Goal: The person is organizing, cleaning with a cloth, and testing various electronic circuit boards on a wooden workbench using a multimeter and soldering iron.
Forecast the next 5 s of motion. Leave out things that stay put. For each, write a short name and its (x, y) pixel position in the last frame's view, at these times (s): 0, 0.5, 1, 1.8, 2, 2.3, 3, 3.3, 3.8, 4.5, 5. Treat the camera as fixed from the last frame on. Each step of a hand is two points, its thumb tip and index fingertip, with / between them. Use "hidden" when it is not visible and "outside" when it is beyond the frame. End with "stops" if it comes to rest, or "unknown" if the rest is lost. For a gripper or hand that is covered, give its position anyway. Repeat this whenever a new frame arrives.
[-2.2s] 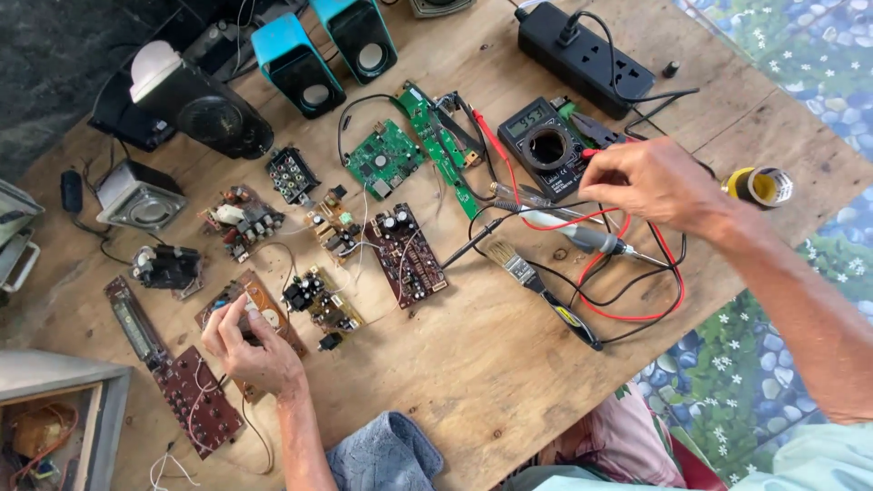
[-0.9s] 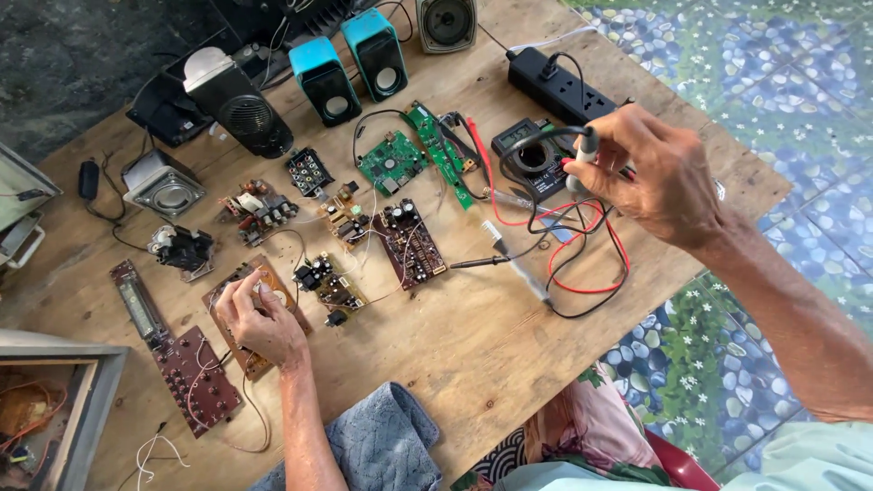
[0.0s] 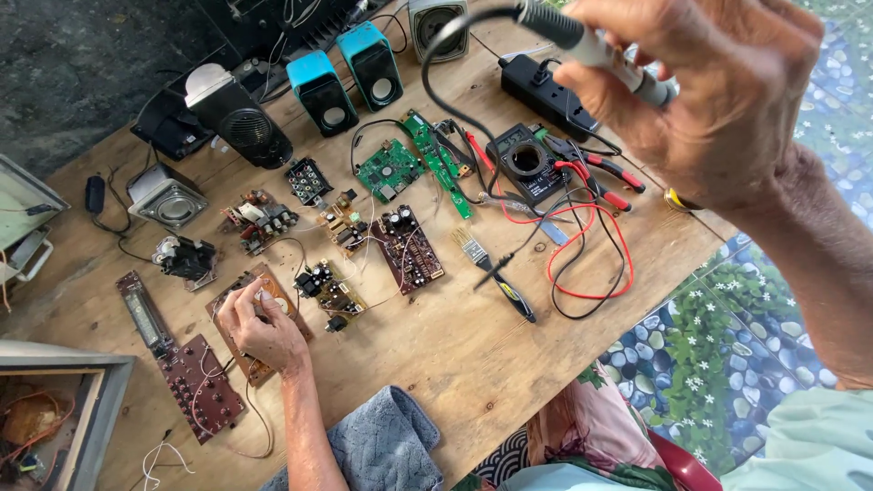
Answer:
grey and white soldering iron: (614, 65) (499, 100) (528, 128) (472, 120) (451, 137) (458, 141) (493, 231) (495, 230) (486, 199) (449, 77) (547, 21)
black test probe with lead: (492, 271) (492, 271) (492, 271) (492, 271) (492, 271) (492, 271) (492, 271) (437, 237) (424, 196) (438, 192) (438, 192)
right hand: (560, 45)/(590, 30) (489, 109)/(513, 97) (462, 77)/(473, 32) (461, 78)/(473, 73) (439, 95)/(448, 88) (436, 97)/(444, 95) (475, 203)/(457, 175) (515, 234)/(488, 239) (485, 210)/(464, 196) (475, 48)/(450, 61) unknown

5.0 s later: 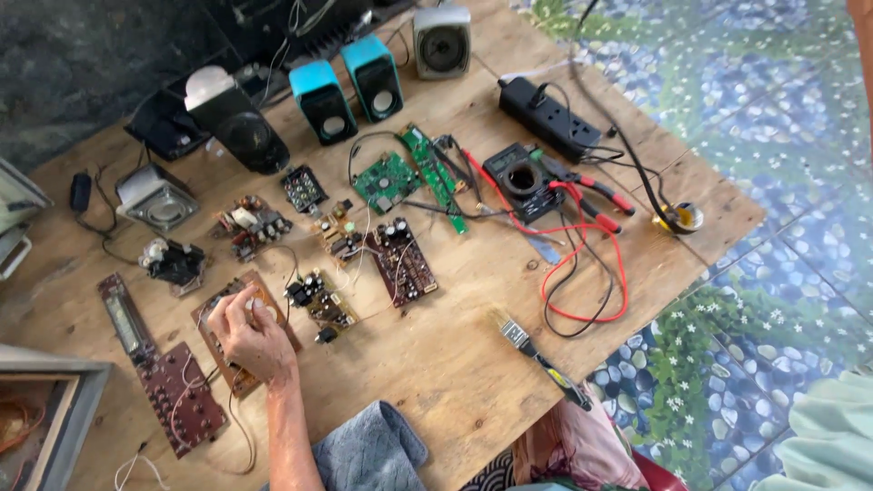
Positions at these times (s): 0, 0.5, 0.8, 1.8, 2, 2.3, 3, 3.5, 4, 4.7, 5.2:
grey and white soldering iron: (560, 56) (625, 21) (607, 88) (602, 122) (600, 122) (593, 119) (595, 112) (594, 115) (595, 119) (620, 132) (616, 107)

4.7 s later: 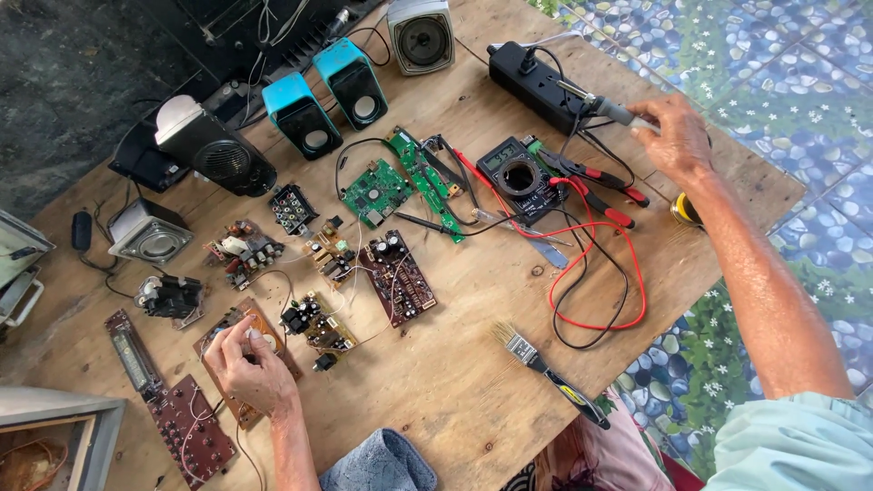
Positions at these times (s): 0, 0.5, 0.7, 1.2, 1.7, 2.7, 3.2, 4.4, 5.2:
grey and white soldering iron: (615, 113) (603, 90) (623, 55) (615, 84) (640, 51) (619, 111) (618, 121) stops
red and black pliers: (592, 187) (592, 187) (592, 187) (592, 187) (592, 187) (592, 187) (592, 187) (582, 174) (554, 243)
right hand: (635, 132)/(628, 110) (614, 110)/(613, 98) (632, 84)/(631, 72) (620, 111)/(627, 103) (628, 88)/(635, 73) (618, 130)/(620, 108) (586, 136)/(593, 113) (583, 200)/(580, 160) (573, 269)/(563, 261)

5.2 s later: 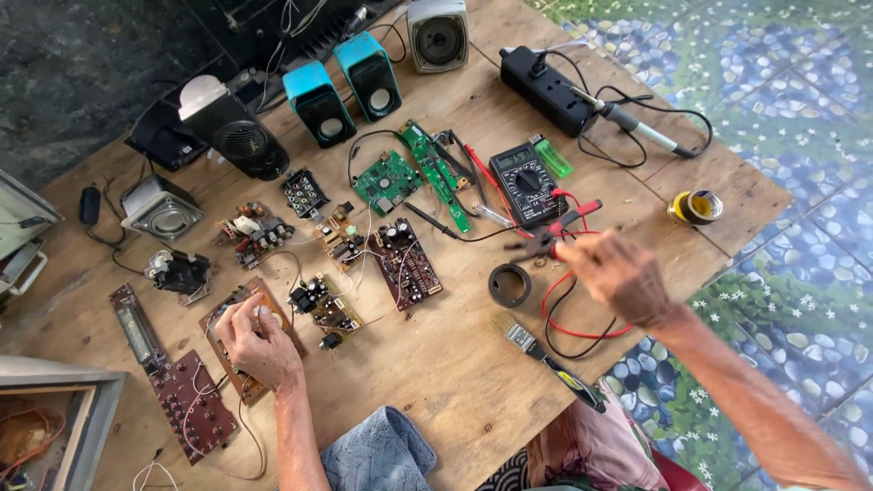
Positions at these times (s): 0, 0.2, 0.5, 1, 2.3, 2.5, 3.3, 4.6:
red and black pliers: (555, 237) (550, 258) (549, 268) stops
black digital multimeter: (528, 184) (528, 184) (528, 184) (526, 185) (515, 179) (514, 179) (510, 171) (510, 128)
right hand: (573, 261)/(564, 252) (557, 292)/(555, 277) (563, 168)/(566, 157) (533, 190)/(554, 160) (514, 175)/(534, 177) (513, 170)/(529, 176) (502, 183)/(522, 152) (500, 209)/(499, 207)

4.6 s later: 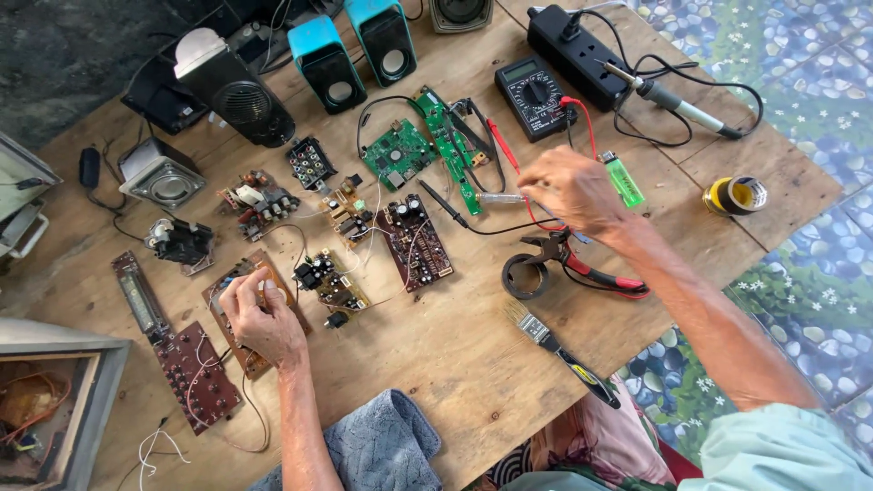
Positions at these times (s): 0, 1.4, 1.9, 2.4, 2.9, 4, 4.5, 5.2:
red and black pliers: (570, 256) (570, 256) (570, 256) (570, 256) (594, 210) (206, 301) (212, 295) (225, 293)
green lighter: (622, 180) (627, 179) (623, 167) (656, 182) (656, 182) (656, 182) (656, 182) (642, 168)
clear tester screwdriver: (510, 198) (498, 317) stops
yellow solder spool with dark top: (734, 196) (734, 196) (734, 196) (734, 196) (734, 196) (734, 196) (735, 190) (742, 159)
left hand: (266, 281)/(264, 271) (268, 281)/(266, 274) (269, 283)/(267, 275) (268, 283)/(266, 275) (267, 283)/(266, 274) (223, 299)/(237, 283) (223, 294)/(239, 277) (240, 294)/(245, 279)
right hand: (521, 189)/(520, 187) (609, 179)/(598, 173) (609, 188)/(629, 163) (594, 219)/(586, 207) (613, 202)/(621, 173) (279, 315)/(253, 283) (707, 198)/(729, 166) (630, 170)/(642, 153)

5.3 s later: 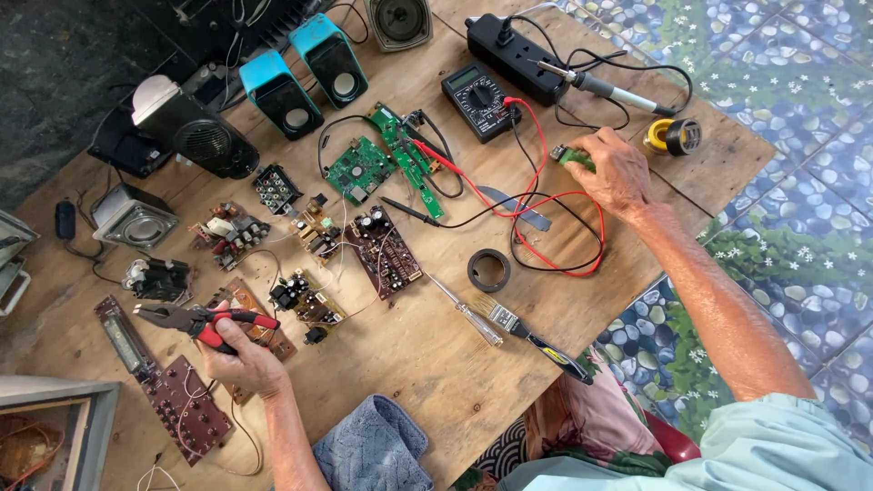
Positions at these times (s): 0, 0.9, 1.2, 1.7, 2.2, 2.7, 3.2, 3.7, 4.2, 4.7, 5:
red and black pliers: (205, 323) (206, 321) (206, 324) (202, 323) (203, 325) (202, 326) (199, 326) (204, 327) (216, 318) (199, 299) (398, 201)
green lighter: (576, 158) (531, 282) (539, 296) (539, 296) (539, 296) (539, 296) (539, 296) (539, 296) (539, 296) (539, 296) hidden
black test probe with lead: (411, 211) (411, 211) (411, 211) (428, 193) (431, 201) (463, 175) (496, 137) stops
red test probe with lead: (436, 157) (436, 157) (436, 157) (437, 137) (436, 141) (458, 170) (493, 129) stops
left hand: (217, 323)/(220, 311) (218, 323)/(224, 312) (217, 329)/(222, 319) (213, 324)/(215, 313) (212, 326)/(218, 316) (212, 325)/(218, 314) (210, 326)/(218, 317) (212, 325)/(220, 318) (218, 320)/(227, 320) (223, 322)/(223, 317) (259, 323)/(208, 294)
right hand: (569, 167)/(573, 150) (531, 287)/(526, 263) (557, 209)/(560, 190) (580, 130)/(574, 116) (470, 208)/(456, 141) (505, 176)/(500, 168) (565, 186)/(557, 151) (599, 219)/(605, 215) (294, 289)/(284, 275) (193, 335)/(190, 293) (377, 226)/(375, 194)

